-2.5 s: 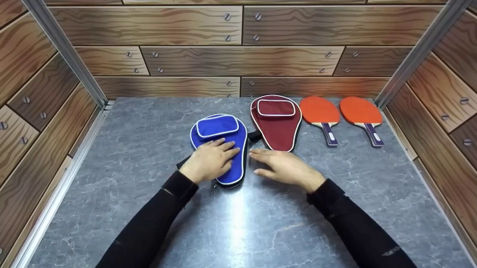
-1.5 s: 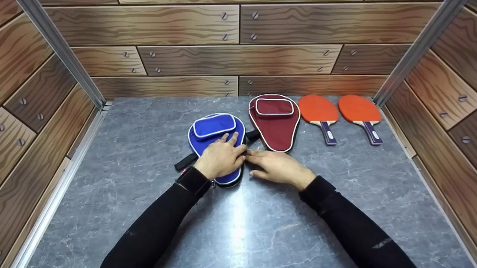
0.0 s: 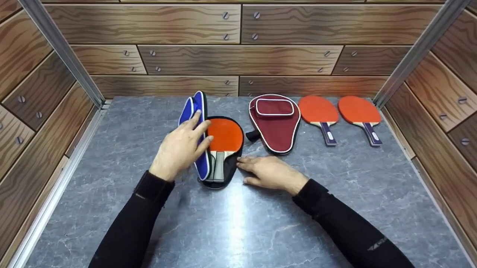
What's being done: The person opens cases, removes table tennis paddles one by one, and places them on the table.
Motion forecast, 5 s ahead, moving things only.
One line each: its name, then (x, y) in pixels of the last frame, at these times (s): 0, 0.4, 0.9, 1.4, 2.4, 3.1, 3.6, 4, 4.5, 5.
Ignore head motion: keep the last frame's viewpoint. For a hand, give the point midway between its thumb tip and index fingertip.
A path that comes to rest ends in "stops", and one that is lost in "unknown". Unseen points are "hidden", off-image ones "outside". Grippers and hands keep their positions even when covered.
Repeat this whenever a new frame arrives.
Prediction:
blue paddle case with black lining: (210, 145) (201, 147) (198, 147) (191, 146) (186, 149) (186, 141) stops
orange paddle with grey handle: (223, 144) (223, 144) (223, 144) (223, 144) (223, 144) (223, 144) (216, 125) (218, 124) (220, 123) (225, 120)
left hand: (220, 133) (200, 123) (176, 120) (161, 126) (185, 152) (188, 145) stops
right hand: (248, 175) (246, 175) (246, 175) (245, 173) (243, 167) (233, 153) (231, 148) (228, 150) (235, 147) (244, 144)

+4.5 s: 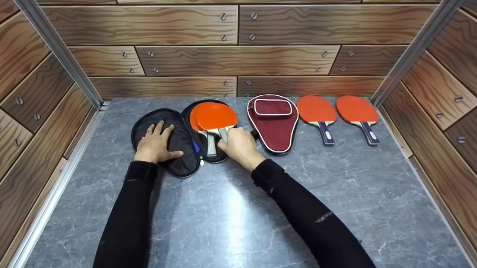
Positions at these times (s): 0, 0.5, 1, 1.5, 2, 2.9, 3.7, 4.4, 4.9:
orange paddle with grey handle: (218, 123) (223, 120) (236, 115) (256, 112) (283, 115) (321, 123) (350, 137) (362, 153) (361, 158)
right hand: (233, 147) (243, 144) (257, 142) (278, 142) (303, 144) (335, 153) (362, 167) (376, 181) (376, 188)

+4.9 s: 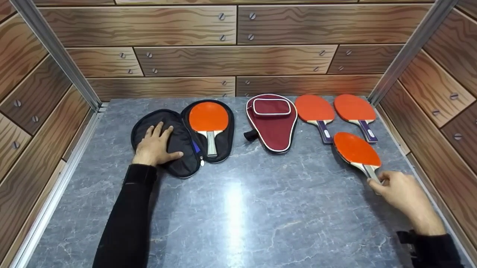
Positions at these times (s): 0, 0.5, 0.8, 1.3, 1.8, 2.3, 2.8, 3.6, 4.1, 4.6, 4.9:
orange paddle with grey handle: (360, 156) (361, 163) stops
right hand: (375, 185) (376, 194) (375, 197) (356, 162) (325, 143) (300, 139) (273, 138) (233, 146) (222, 151) stops

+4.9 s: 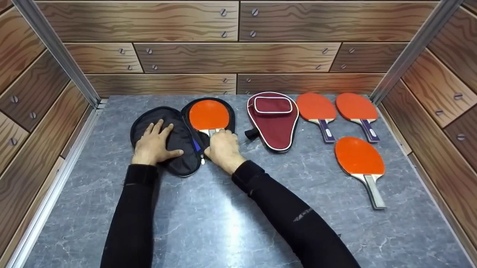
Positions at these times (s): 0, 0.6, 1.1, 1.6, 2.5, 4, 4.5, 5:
orange paddle with grey handle: (209, 122) (210, 121) (214, 121) (219, 120) (240, 114) (293, 127) (306, 137) (316, 144)
right hand: (222, 148) (230, 144) (238, 143) (246, 139) (268, 136) (318, 150) (329, 159) (337, 169)

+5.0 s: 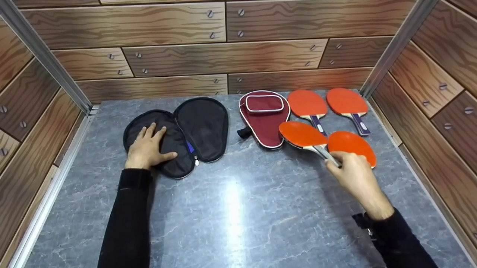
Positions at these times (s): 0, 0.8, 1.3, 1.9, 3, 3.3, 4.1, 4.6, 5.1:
orange paddle with grey handle: (308, 139) (314, 144) (310, 149) (305, 154) stops
right hand: (329, 163) (338, 166) (330, 175) (320, 186) (240, 144) (231, 148) (224, 163) (221, 167) (221, 167)

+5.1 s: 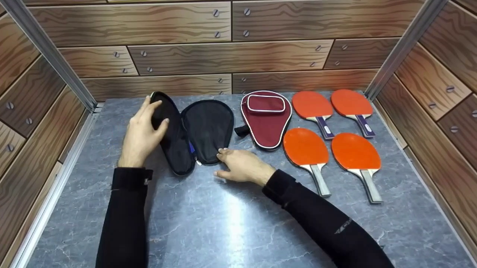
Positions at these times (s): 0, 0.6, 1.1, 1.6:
blue paddle case with black lining: (190, 134) (195, 132) (206, 128) (208, 131)
left hand: (173, 115) (183, 116) (214, 137) (223, 148)

